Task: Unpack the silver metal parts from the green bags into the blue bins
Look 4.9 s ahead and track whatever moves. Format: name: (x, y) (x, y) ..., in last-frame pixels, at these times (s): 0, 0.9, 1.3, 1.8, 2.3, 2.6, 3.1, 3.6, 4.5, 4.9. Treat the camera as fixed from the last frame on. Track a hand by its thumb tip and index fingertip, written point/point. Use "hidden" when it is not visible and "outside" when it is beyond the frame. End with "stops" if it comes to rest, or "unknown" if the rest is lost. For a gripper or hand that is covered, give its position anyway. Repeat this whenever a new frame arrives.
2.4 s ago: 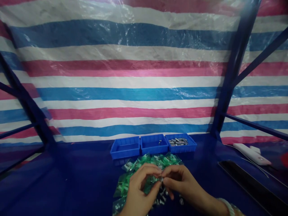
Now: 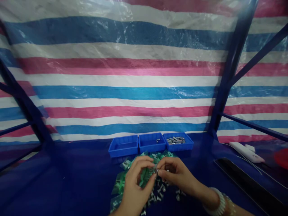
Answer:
silver metal screw: hidden hidden (166, 173) (163, 166) (160, 172) (159, 175) (160, 170) hidden hidden hidden
silver metal screw: hidden hidden hidden hidden hidden hidden hidden hidden (161, 163) (158, 168)
left hand: (152, 172)/(154, 169) (149, 169)/(152, 169) (150, 170)/(155, 171) (153, 168)/(155, 169) (160, 175)/(156, 170) (158, 178)/(158, 171) (155, 174)/(157, 172) (153, 172)/(154, 170) (154, 168)/(154, 167) (157, 170)/(156, 169)
right hand: (157, 173)/(157, 173) (174, 165)/(172, 167) (170, 172)/(170, 173) (165, 168)/(163, 168) (163, 168)/(162, 173) (159, 173)/(162, 181) (160, 174)/(162, 166) (165, 147)/(167, 151) (162, 166)/(160, 166) (159, 170)/(158, 168)

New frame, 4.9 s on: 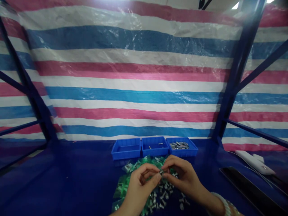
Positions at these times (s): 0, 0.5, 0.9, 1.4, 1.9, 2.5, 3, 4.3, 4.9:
silver metal screw: (162, 172) (160, 175) (162, 175) (161, 158) hidden hidden hidden hidden hidden
silver metal screw: hidden hidden hidden hidden hidden hidden (160, 171) (160, 174) (162, 160)
left hand: (161, 174)/(160, 173) (157, 178)/(160, 174) (161, 173)/(158, 171) (153, 168)/(152, 162) (151, 169)/(150, 164) (151, 171)/(151, 167) (158, 169)/(159, 171) (161, 172)/(157, 168) (155, 166)/(152, 161)
right hand: (163, 174)/(162, 172) (159, 182)/(161, 178) (162, 177)/(162, 177) (162, 159)/(161, 159) (169, 165)/(168, 167) (166, 188)/(168, 188) (162, 174)/(160, 171) (160, 176)/(159, 176) (160, 161)/(160, 160)

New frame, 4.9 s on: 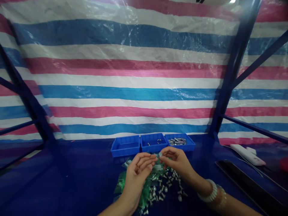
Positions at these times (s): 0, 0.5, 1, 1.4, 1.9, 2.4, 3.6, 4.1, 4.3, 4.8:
silver metal screw: hidden hidden hidden hidden (163, 171) (160, 171) (160, 168) (165, 148) (159, 137) hidden
left hand: (154, 162)/(151, 157) (150, 161)/(148, 155) (152, 161)/(149, 156) (153, 163)/(150, 158) (163, 170)/(161, 169) (163, 173)/(159, 169) (159, 168)/(156, 164) (151, 162)/(149, 157) (151, 163)/(149, 158) (153, 165)/(151, 162)
right hand: (159, 156)/(159, 155) (166, 160)/(164, 161) (170, 172)/(166, 174) (168, 173)/(166, 175) (165, 173)/(162, 173) (163, 170)/(162, 168) (159, 172)/(160, 169) (165, 147)/(163, 153) (159, 136)/(161, 142) (177, 169)/(174, 171)

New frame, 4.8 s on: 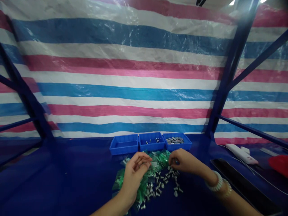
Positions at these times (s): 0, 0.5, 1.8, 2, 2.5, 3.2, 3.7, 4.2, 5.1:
silver metal screw: hidden (161, 164) (159, 168) (160, 165) (160, 146) hidden hidden hidden hidden
left hand: (151, 162)/(149, 159) (154, 161)/(155, 162) (161, 170)/(158, 164) (159, 169)/(155, 162) (153, 163)/(152, 154) (141, 148)/(144, 142) (138, 146)/(142, 145) (141, 152)/(148, 146) (159, 166)/(157, 166)
right hand: (174, 166)/(171, 168) (161, 164)/(160, 164) (160, 170)/(159, 169) (160, 168)/(159, 166) (159, 146)/(159, 148) (168, 144)/(165, 138) (175, 145)/(169, 144) (170, 171)/(168, 174) (162, 169)/(161, 167)

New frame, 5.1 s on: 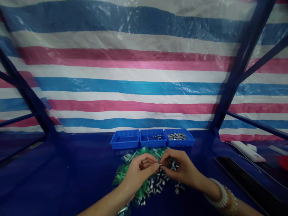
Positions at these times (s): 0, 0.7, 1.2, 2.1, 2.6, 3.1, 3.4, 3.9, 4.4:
silver metal screw: (160, 165) outside (157, 199) (157, 157) (158, 164) (156, 166) (158, 163) (160, 162) (162, 149)
left hand: (160, 164)/(158, 164) (147, 152)/(153, 153) (155, 163)/(160, 165) (157, 161)/(154, 160) (158, 164)/(156, 164) (155, 167)/(156, 161) (159, 163)/(156, 163) (159, 164)/(158, 161) (153, 161)/(153, 153)
right hand: (162, 167)/(161, 164) (176, 196)/(169, 191) outside (158, 160)/(157, 154) (160, 156)/(160, 167) (157, 166)/(158, 163) (160, 164)/(160, 162) (160, 163)/(161, 160) (161, 150)/(161, 147)

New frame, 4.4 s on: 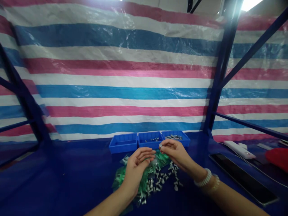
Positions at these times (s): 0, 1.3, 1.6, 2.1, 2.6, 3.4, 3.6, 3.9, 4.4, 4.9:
silver metal screw: hidden (164, 174) (163, 160) (160, 156) (158, 162) (159, 159) (158, 161) (160, 164) (156, 138) hidden
left hand: (152, 159)/(152, 151) (151, 162)/(152, 160) (156, 163)/(157, 162) (160, 161)/(159, 157) (157, 165)/(160, 159) (159, 161)/(158, 159) (158, 163)/(157, 159) (159, 166)/(157, 160) (150, 156)/(151, 154) (152, 161)/(154, 160)
right hand: (159, 148)/(159, 146) (167, 175)/(166, 176) (165, 163)/(162, 162) (161, 158)/(161, 160) (158, 161)/(160, 169) (162, 158)/(161, 157) (160, 157)/(162, 164) (159, 168)/(159, 166) (157, 138)/(157, 140) (172, 175)/(168, 174)

